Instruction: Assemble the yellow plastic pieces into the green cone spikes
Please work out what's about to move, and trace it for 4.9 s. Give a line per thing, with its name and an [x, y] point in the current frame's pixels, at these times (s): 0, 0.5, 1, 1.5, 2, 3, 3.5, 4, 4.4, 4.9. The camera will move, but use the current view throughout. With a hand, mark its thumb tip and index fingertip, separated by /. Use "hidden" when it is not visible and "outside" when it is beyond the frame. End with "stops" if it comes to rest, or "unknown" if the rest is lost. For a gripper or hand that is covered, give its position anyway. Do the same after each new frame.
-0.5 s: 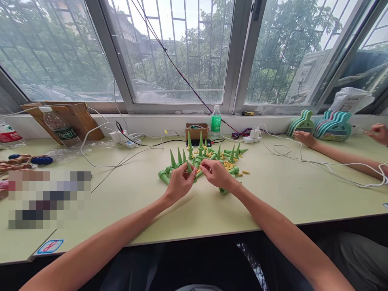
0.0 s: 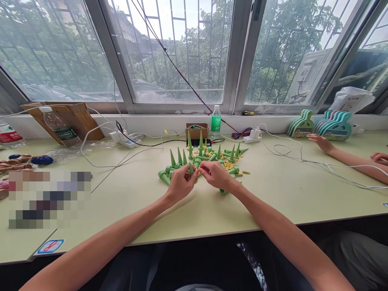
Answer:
left hand: [199, 172]/[196, 175] [202, 176]/[198, 182] [202, 175]/[199, 181] [200, 174]/[198, 177] [200, 173]/[197, 177] [202, 174]/[199, 178] stops

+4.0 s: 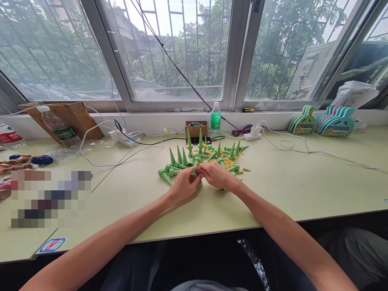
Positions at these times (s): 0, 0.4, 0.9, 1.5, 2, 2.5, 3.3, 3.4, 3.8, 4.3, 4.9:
left hand: [201, 175]/[201, 179] [201, 175]/[201, 179] [201, 176]/[200, 179] [201, 176]/[200, 180] [201, 177]/[197, 182] [202, 177]/[198, 181] [199, 169]/[197, 172] [198, 168]/[196, 172] [199, 170]/[197, 173] [198, 169]/[196, 172] [197, 168]/[194, 171]
right hand: [202, 170]/[204, 177] [202, 170]/[204, 177] [203, 170]/[204, 177] [203, 171]/[204, 177] [205, 175]/[204, 179] [208, 178]/[205, 180] [200, 165]/[200, 171] stops

